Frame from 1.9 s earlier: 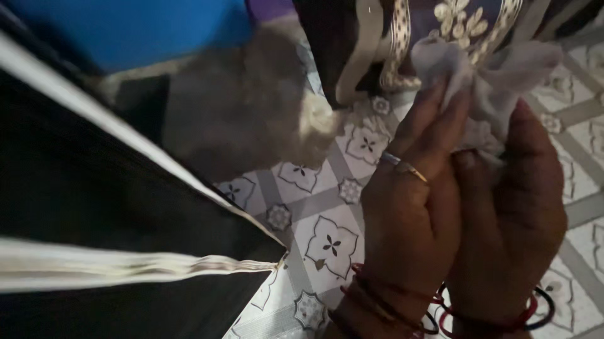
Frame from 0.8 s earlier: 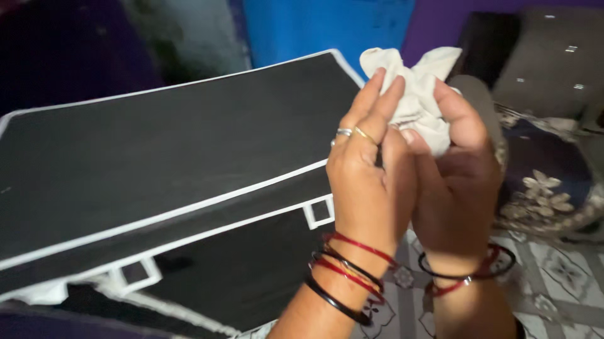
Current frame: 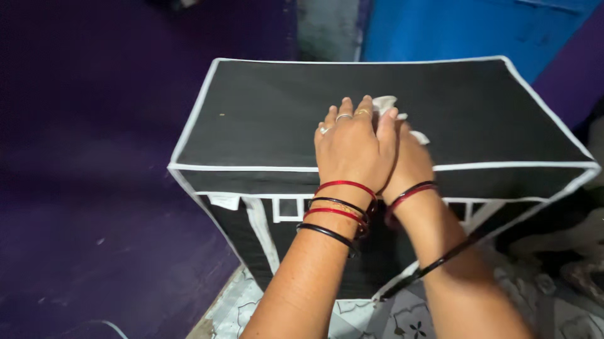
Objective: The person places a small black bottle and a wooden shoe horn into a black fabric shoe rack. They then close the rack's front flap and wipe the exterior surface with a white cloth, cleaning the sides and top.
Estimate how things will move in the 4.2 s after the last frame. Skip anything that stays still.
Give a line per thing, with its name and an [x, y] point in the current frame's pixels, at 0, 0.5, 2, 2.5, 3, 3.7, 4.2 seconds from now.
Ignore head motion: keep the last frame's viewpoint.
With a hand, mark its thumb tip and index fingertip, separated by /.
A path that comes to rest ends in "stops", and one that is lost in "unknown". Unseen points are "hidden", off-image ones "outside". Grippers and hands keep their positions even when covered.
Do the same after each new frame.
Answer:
white cloth: [389, 111] [379, 125] [370, 119] [363, 110] [308, 105] [219, 121] [200, 114]
left hand: [390, 114]/[365, 99] [329, 129]/[301, 111] [362, 129]/[330, 119] [370, 112]/[325, 110] [367, 93]/[310, 93] [255, 100]/[196, 113] [249, 106]/[186, 121]
right hand: [362, 138]/[369, 122] [396, 137]/[388, 114] [401, 129]/[375, 117] [391, 114]/[369, 105] [347, 138]/[323, 121] [264, 133]/[246, 123] [232, 132]/[212, 125]

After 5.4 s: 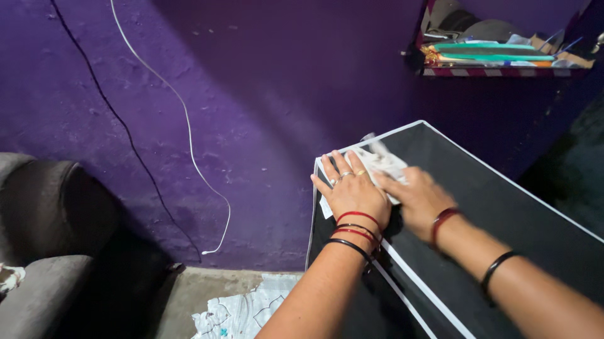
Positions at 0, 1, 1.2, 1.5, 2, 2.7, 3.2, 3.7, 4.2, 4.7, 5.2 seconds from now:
white cloth: [381, 166] [464, 161] [396, 191] [573, 175] [520, 182] [482, 128] [430, 245] [439, 213] outside outside outside
left hand: [370, 179]/[345, 150] [368, 195]/[347, 156] [371, 196]/[348, 158] [366, 195]/[348, 156] [368, 196]/[348, 157] [444, 184]/[412, 140] [396, 155]/[356, 135] [446, 186]/[402, 169] [499, 243]/[434, 214] [486, 252]/[432, 224] [468, 264]/[434, 229]
right hand: [412, 191]/[392, 177] [467, 182]/[463, 180] [431, 216]/[404, 195] [553, 188]/[556, 165] [525, 204]/[519, 188] [468, 159]/[467, 140] [448, 234]/[431, 242] [457, 259]/[430, 237] outside outside outside

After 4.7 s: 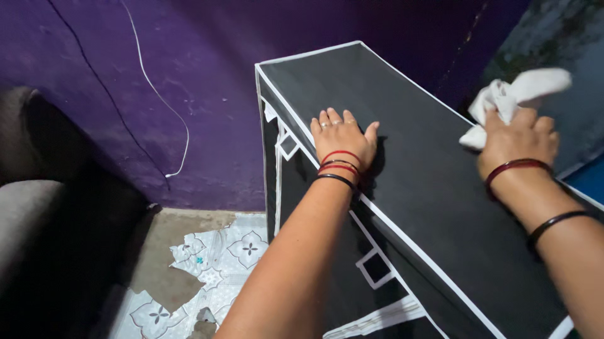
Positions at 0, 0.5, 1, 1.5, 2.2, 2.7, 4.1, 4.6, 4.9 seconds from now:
white cloth: [506, 102] [490, 119] [538, 129] [540, 163] [488, 178] [490, 177] outside [565, 206] [567, 208]
left hand: [374, 120]/[342, 108] [363, 133]/[343, 112] [361, 133]/[343, 113] [376, 129]/[357, 106] [435, 177]/[414, 142] [428, 175]/[415, 143] [434, 173]/[419, 144] stops
right hand: [480, 139]/[473, 113] [471, 148]/[468, 135] [511, 162]/[518, 133] [535, 198]/[533, 176] [521, 228]/[501, 191] [526, 224]/[506, 191] [599, 239]/[588, 200] [558, 238]/[570, 211] [559, 244]/[571, 215]

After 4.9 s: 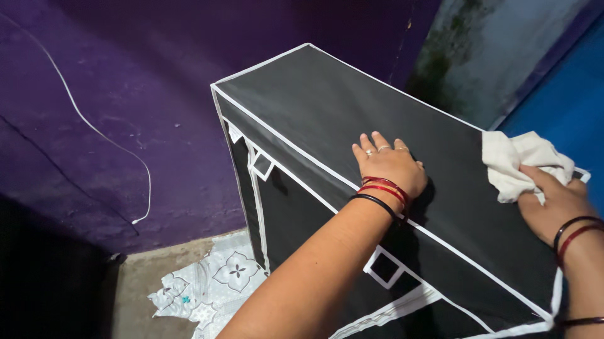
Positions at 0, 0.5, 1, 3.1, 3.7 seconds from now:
white cloth: [522, 164] [510, 160] [420, 138] [353, 108] [353, 108]
left hand: [417, 162]/[394, 139] [411, 150]/[389, 123] [392, 157]/[380, 120] [298, 78]/[293, 54] [382, 102]/[393, 94]
right hand: [523, 197]/[526, 169] [518, 191]/[508, 167] [429, 170]/[417, 141] unknown

